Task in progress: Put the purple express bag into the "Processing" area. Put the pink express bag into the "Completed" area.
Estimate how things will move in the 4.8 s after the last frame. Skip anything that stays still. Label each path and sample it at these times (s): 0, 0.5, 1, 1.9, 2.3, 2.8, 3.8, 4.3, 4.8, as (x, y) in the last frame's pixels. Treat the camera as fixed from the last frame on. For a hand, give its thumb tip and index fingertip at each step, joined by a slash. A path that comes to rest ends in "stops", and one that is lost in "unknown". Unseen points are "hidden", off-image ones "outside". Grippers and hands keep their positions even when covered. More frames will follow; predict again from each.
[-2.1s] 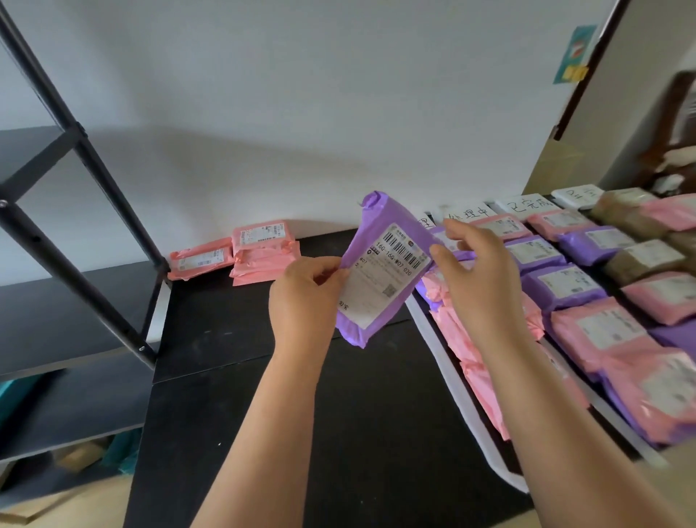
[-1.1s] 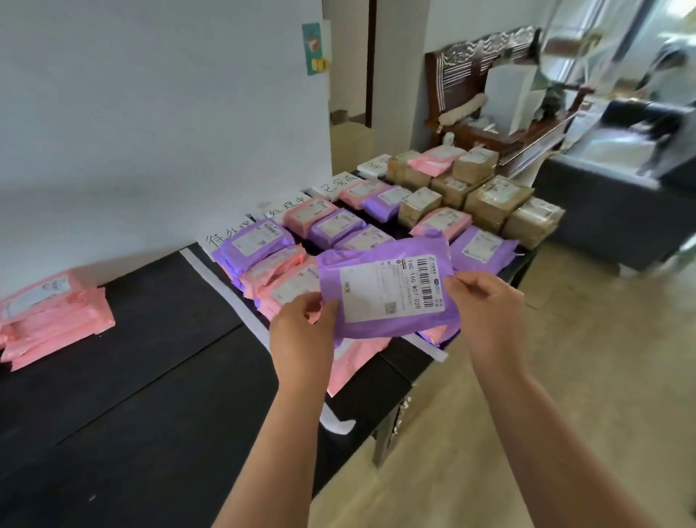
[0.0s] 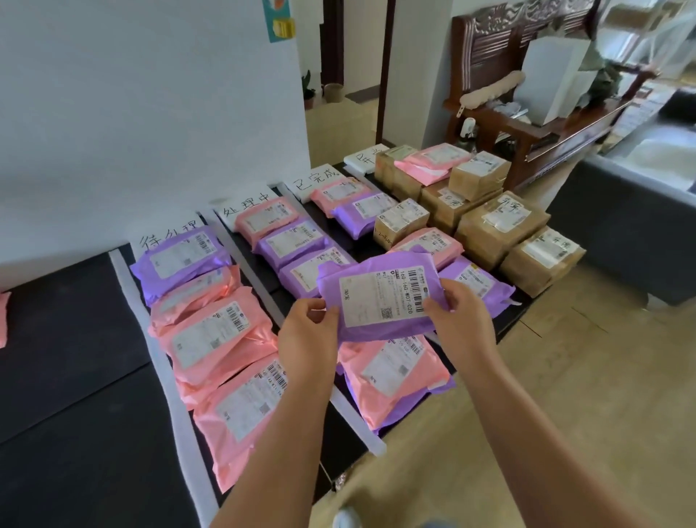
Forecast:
purple express bag: (382, 296) (325, 256) (295, 233) stops
left hand: (331, 304)/(322, 301) (289, 272)/(288, 271) (275, 252)/(268, 248) (285, 259)/(267, 239) (256, 289)/(238, 267) (172, 391)/(138, 371) outside outside outside
right hand: (430, 297)/(427, 292) (359, 249)/(356, 240) (322, 222)/(318, 219) (321, 222)/(318, 207) (292, 271)/(287, 253) (212, 358)/(198, 327) outside outside outside

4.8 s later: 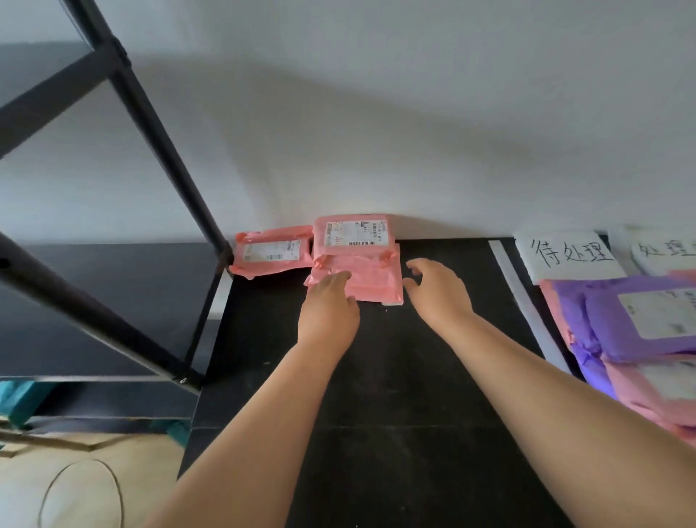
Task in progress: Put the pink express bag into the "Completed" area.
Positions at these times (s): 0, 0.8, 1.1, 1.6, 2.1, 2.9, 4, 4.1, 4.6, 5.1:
pink express bag with large red handwriting: (355, 235) (353, 241) (365, 247) (462, 302) (575, 461) outside outside outside outside outside
left hand: (347, 295)/(347, 269) (340, 286)/(344, 263) (339, 283)/(342, 257) (417, 316)/(388, 282) (547, 482)/(535, 467) outside outside outside outside outside
right hand: (405, 274)/(408, 261) (400, 253)/(392, 259) (424, 244)/(410, 247) (590, 286)/(546, 281) outside outside outside outside outside unknown

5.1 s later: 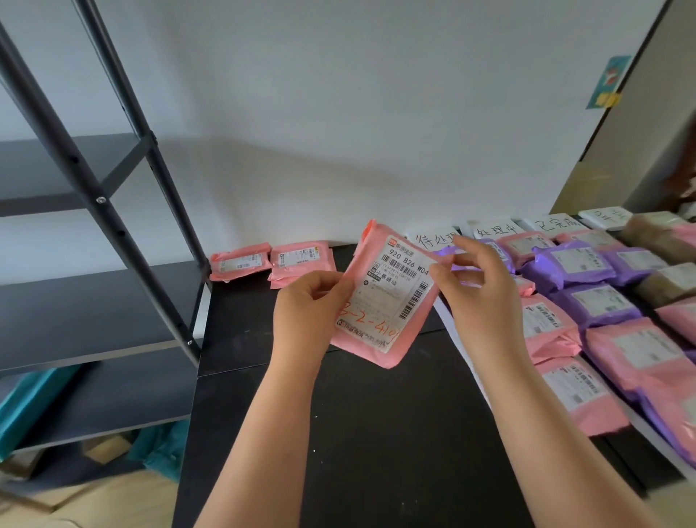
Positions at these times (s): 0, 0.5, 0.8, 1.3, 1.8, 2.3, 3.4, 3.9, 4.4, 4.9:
pink express bag with large red handwriting: (387, 293) (457, 341) (566, 383) outside outside outside outside outside outside hidden
left hand: (345, 277)/(350, 278) (421, 308)/(429, 304) (512, 335)/(494, 308) outside outside outside outside outside outside/(673, 343) (579, 451)/(539, 422)
right hand: (436, 261)/(449, 241) (511, 332)/(517, 332) (639, 384)/(640, 390) outside outside outside outside outside outside (613, 438)/(588, 401)

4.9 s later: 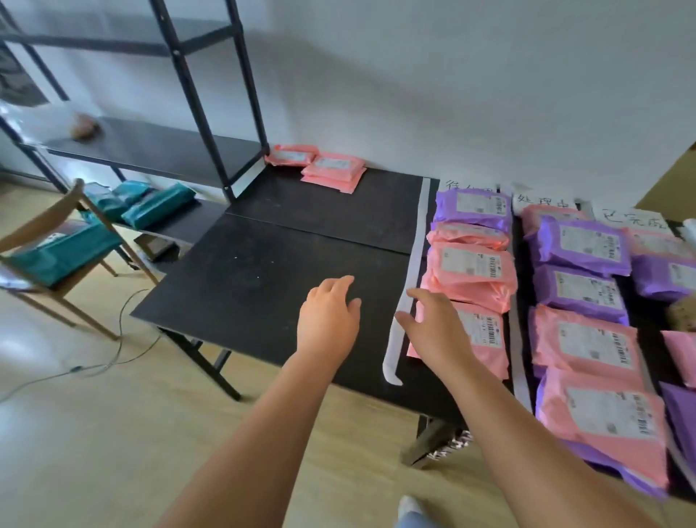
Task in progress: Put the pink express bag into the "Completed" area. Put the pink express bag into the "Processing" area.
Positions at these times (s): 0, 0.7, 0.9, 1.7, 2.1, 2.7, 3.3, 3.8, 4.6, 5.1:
pink express bag with yellow logo: (333, 167) (333, 167) (333, 167) (333, 167) (333, 167) (331, 169) (327, 164) (309, 155) (294, 135) (307, 143)
left hand: (354, 293)/(345, 271) (292, 215)/(290, 201) (291, 201)/(291, 188) (293, 163)/(298, 156) (313, 169)/(318, 161) (314, 177)/(320, 169) (306, 163)/(313, 156) (286, 123)/(290, 128) (257, 111)/(257, 111) (260, 111)/(260, 110)
right hand: (397, 309)/(406, 286) (326, 219)/(337, 205) (321, 205)/(332, 192) (328, 167)/(337, 163) (348, 173)/(351, 175) (350, 175)/(349, 179) (348, 170)/(343, 172) (328, 132)/(327, 132) (316, 111)/(329, 103) (323, 130)/(323, 135)

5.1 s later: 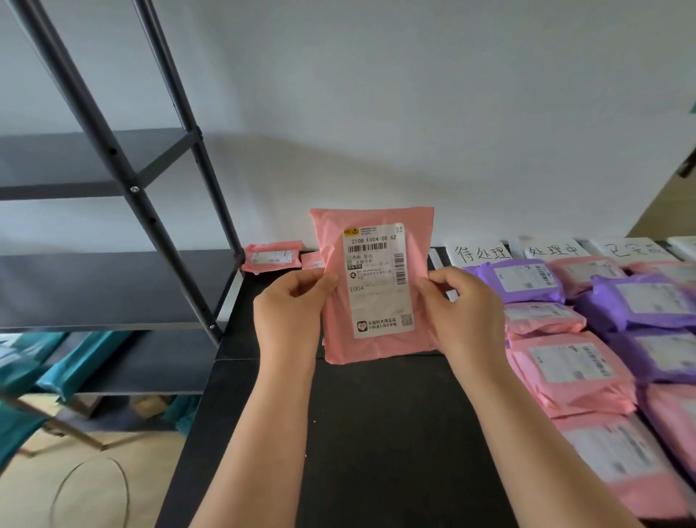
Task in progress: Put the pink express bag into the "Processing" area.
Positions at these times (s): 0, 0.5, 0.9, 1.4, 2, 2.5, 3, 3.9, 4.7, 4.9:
pink express bag with yellow logo: (376, 284) (395, 289) (378, 287) (377, 287) (400, 272) (398, 267) (388, 270) (409, 299) (553, 472) (606, 510)
left hand: (330, 272)/(326, 268) (340, 277)/(335, 272) (321, 268)/(314, 260) (302, 244)/(293, 257) (321, 275)/(314, 277) (319, 281)/(315, 283) (312, 272)/(306, 278) (343, 297)/(349, 301) (522, 425)/(530, 430) (581, 462)/(585, 468)
right hand: (425, 278)/(422, 282) (450, 284)/(444, 288) (434, 273)/(434, 273) (453, 254)/(442, 280) (484, 246)/(463, 262) (479, 242)/(458, 254) (460, 248)/(442, 267) (453, 309)/(471, 291) (654, 497)/(654, 481) outside

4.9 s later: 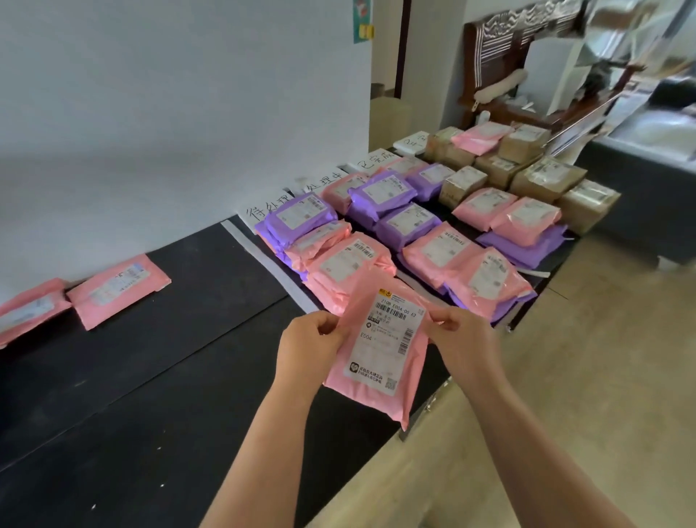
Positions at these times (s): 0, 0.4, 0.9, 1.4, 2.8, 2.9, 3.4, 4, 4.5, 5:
pink express bag with yellow logo: (380, 344) (424, 346) (398, 309) (391, 318) (408, 315) (408, 315) (408, 315) hidden hidden hidden
flat pink express bag with blue logo: (119, 290) (119, 290) (119, 290) (119, 290) (119, 290) (119, 290) (119, 290) (119, 290) (122, 292) (131, 309)
left hand: (344, 325)/(348, 327) (398, 320)/(397, 321) (374, 312)/(371, 301) (392, 324)/(378, 305) (307, 317)/(280, 297) (274, 326)/(247, 305) (98, 369)/(81, 345) (95, 323)/(84, 309) (110, 321)/(107, 311) (101, 324)/(106, 314)
right hand: (425, 321)/(419, 321) (471, 318)/(478, 326) (437, 299)/(439, 298) (427, 300)/(427, 289) (340, 297)/(335, 285) (311, 305)/(305, 291) (166, 344)/(167, 324) (145, 287)/(149, 284) (155, 290)/(161, 287) (167, 291)/(167, 289)

